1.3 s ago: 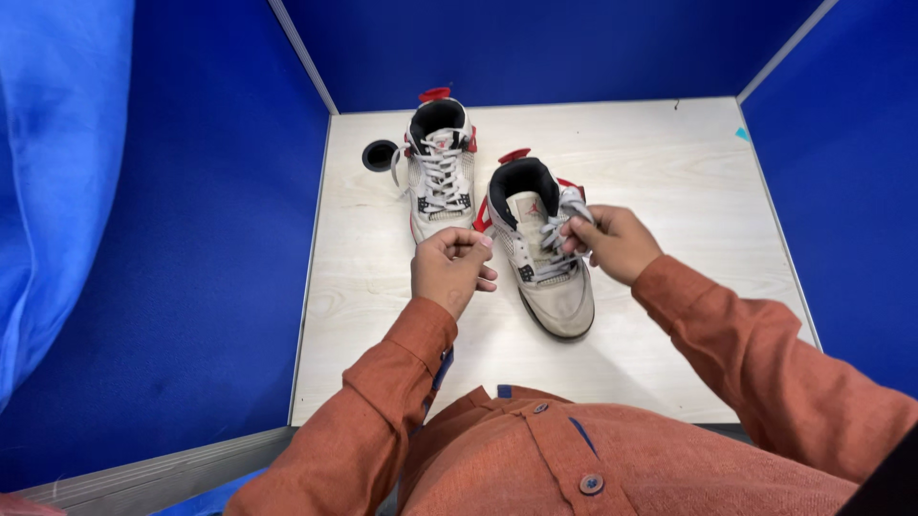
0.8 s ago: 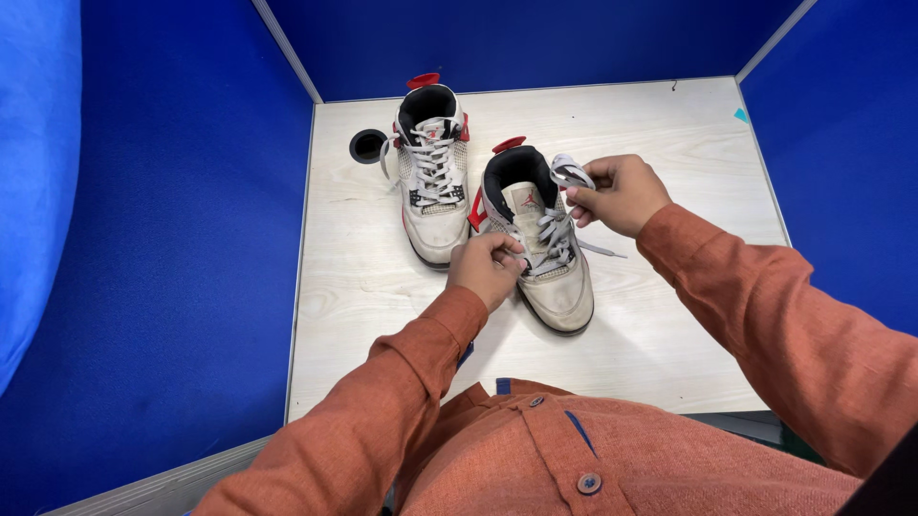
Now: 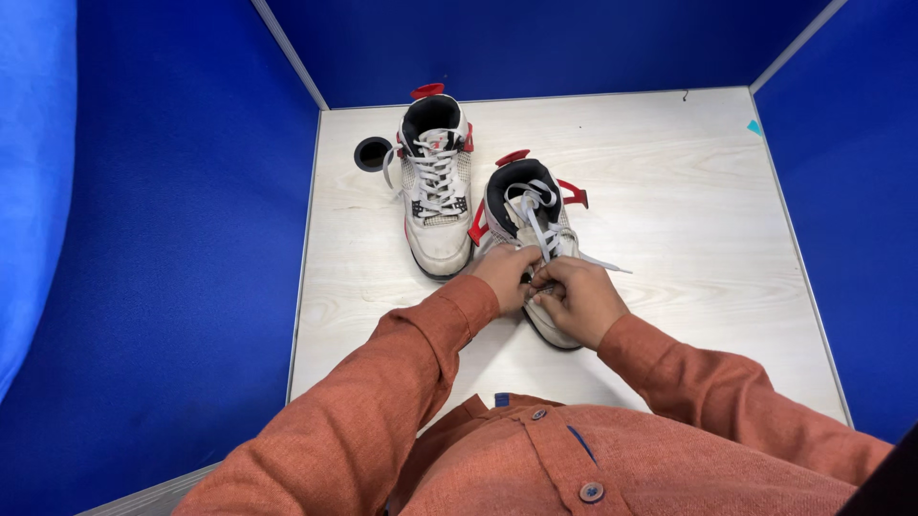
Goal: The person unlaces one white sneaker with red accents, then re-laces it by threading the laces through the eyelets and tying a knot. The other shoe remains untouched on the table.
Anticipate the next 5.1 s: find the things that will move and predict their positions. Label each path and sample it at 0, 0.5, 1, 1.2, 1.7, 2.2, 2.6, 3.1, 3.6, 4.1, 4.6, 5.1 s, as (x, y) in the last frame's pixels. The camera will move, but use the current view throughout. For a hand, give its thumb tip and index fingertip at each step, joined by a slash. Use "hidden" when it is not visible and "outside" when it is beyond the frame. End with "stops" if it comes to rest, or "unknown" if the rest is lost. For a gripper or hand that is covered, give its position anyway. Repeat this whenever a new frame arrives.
white shoelace: (545, 241) (541, 235) (542, 233) (543, 234) (537, 235) (540, 239) (538, 244) (542, 262) stops
left hand: (533, 290)/(542, 259) (528, 288)/(532, 261) (518, 290)/(533, 268) (519, 289)/(534, 265) (517, 288)/(527, 265) (520, 293)/(527, 266) (515, 288)/(528, 269) (514, 294)/(524, 276) stops
right hand: (538, 301)/(538, 285) (529, 288)/(539, 283) (544, 301)/(551, 297) (560, 300)/(558, 299) (548, 300)/(546, 301) (530, 307)/(539, 307) (546, 302)/(547, 302) (560, 318)/(567, 312) (558, 329)/(567, 333) (553, 322)/(552, 311) (559, 334)/(559, 338) (561, 308)/(576, 315)

